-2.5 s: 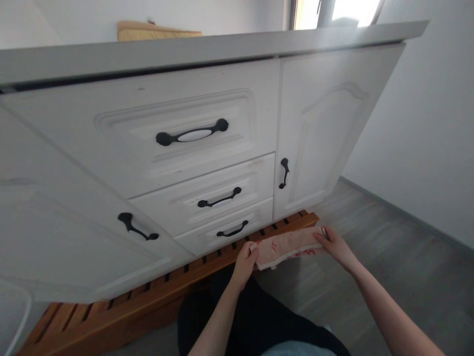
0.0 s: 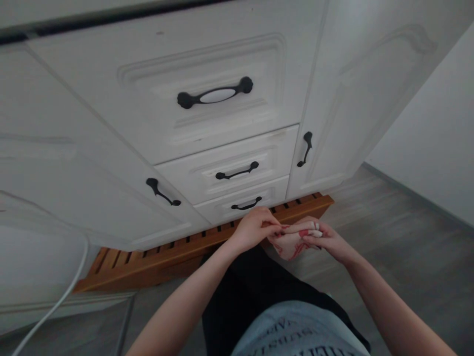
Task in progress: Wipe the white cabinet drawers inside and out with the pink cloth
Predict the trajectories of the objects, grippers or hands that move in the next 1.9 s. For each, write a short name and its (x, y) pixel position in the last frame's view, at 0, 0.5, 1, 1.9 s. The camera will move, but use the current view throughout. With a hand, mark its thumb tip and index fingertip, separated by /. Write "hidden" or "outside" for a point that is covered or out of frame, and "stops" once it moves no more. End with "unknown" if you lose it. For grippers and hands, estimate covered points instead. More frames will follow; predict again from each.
pink patterned cloth: (294, 238) (294, 239) (296, 243) (273, 242)
left hand: (282, 227)/(282, 230) (283, 241)/(285, 232) (290, 243)/(289, 238) (273, 232)/(272, 230)
right hand: (301, 237)/(293, 227) (302, 238)/(293, 229) (297, 234)/(289, 229) (272, 258)/(269, 220)

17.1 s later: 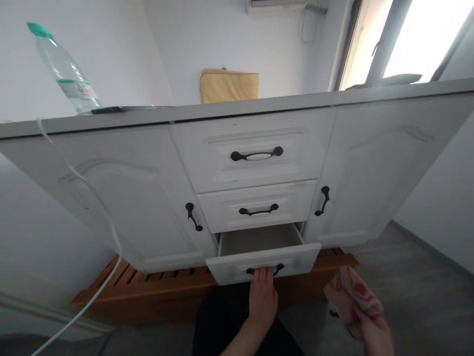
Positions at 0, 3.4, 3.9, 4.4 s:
pink patterned cloth: (352, 296) hidden (266, 275) (197, 308)
white drawer with black handle: (264, 267) (262, 308) (272, 310) (256, 315)
left hand: (265, 286)/(270, 267) (271, 349)/(284, 328) (278, 352)/(285, 331) (277, 355)/(286, 328)

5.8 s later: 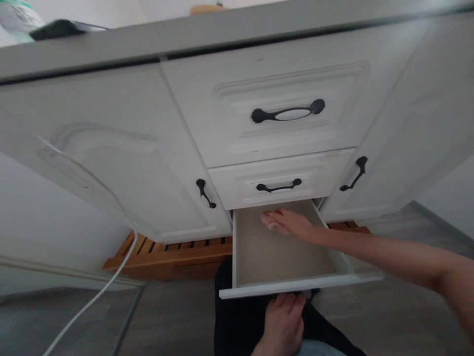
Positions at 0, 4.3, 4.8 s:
pink patterned cloth: (273, 222) (298, 286) (327, 250)
white drawer with black handle: (298, 286) (288, 283) (278, 233)
left hand: (298, 316)/(304, 297) (299, 305)/(300, 285) (280, 254)/(286, 235)
right hand: (276, 223)/(266, 215) (301, 308)/(288, 305) unknown

